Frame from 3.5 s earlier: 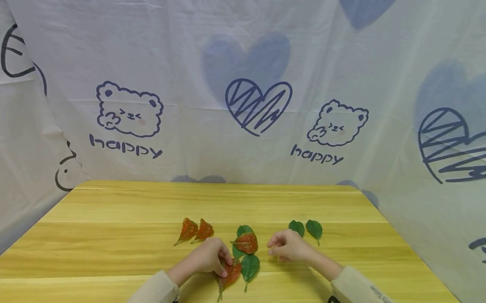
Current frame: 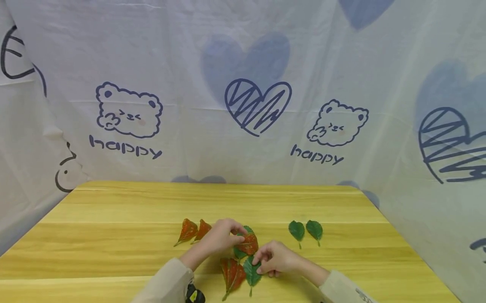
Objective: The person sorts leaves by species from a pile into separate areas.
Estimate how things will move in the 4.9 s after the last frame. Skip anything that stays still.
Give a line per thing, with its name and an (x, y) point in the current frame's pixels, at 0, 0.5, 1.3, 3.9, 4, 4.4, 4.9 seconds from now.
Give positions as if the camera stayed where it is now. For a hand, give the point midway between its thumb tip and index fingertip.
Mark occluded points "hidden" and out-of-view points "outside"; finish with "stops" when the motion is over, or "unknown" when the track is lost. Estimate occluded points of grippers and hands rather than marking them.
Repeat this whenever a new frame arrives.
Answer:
spotted red leaf: (249, 244) (251, 244) (247, 237) (218, 230) stops
left hand: (245, 233) (250, 236) (246, 229) (215, 223) (217, 224) (225, 230) (232, 241)

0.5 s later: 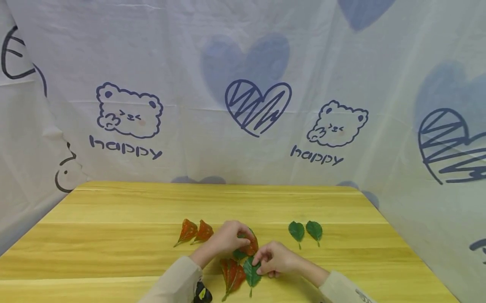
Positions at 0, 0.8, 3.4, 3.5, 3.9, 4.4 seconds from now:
spotted red leaf: (251, 245) (247, 237) (218, 230) stops
left hand: (250, 236) (246, 229) (215, 224) (217, 224) (225, 231) (232, 242)

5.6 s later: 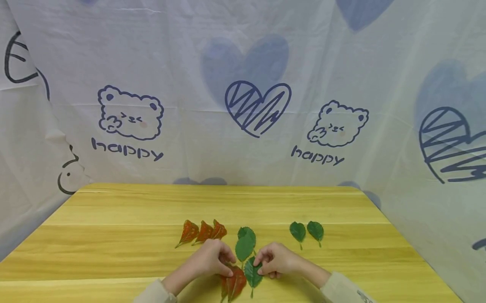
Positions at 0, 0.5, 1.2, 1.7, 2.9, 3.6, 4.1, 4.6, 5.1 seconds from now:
pale green leaf: (245, 247) (245, 247) (245, 247) (245, 247) (244, 248) (251, 250) (249, 245) (259, 242) (269, 235)
right hand: (254, 264) (254, 263) (254, 263) (252, 243) (245, 235) (251, 233) (254, 235) (260, 230) (268, 224)

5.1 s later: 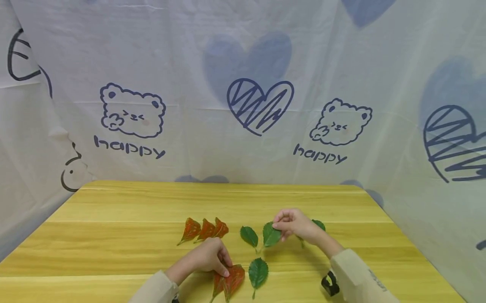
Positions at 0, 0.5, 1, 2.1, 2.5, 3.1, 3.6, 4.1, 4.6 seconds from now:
pale green leaf: (271, 234) (286, 230) (308, 222) (333, 226) stops
right hand: (270, 223) (284, 220) (303, 213) (329, 219) (328, 223) (324, 221) (319, 221) (307, 224) (292, 231)

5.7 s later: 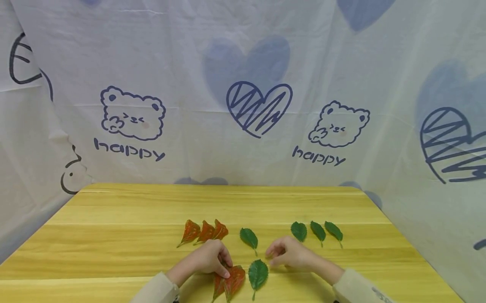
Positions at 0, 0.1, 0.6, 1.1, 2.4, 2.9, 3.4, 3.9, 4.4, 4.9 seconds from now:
broad red leaf: (235, 280) (235, 280) (235, 280) (237, 278) (236, 277) (236, 276) (240, 277) (242, 274) (241, 261) (236, 244)
left hand: (231, 266) (231, 266) (231, 265) (233, 262) (232, 255) (234, 256) (237, 261) (240, 255) (238, 246) (231, 236)
right hand: (265, 254) (264, 257) (259, 262) stops

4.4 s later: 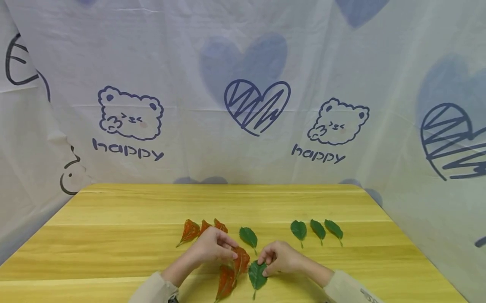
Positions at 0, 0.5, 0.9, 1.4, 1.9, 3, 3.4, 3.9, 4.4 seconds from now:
broad red leaf: (240, 260) (234, 244) (217, 242) (194, 245) (176, 250) (176, 260) stops
left hand: (237, 245) (230, 236) (215, 232) (193, 234) (176, 240) (178, 241) (182, 231) (213, 243) (228, 256)

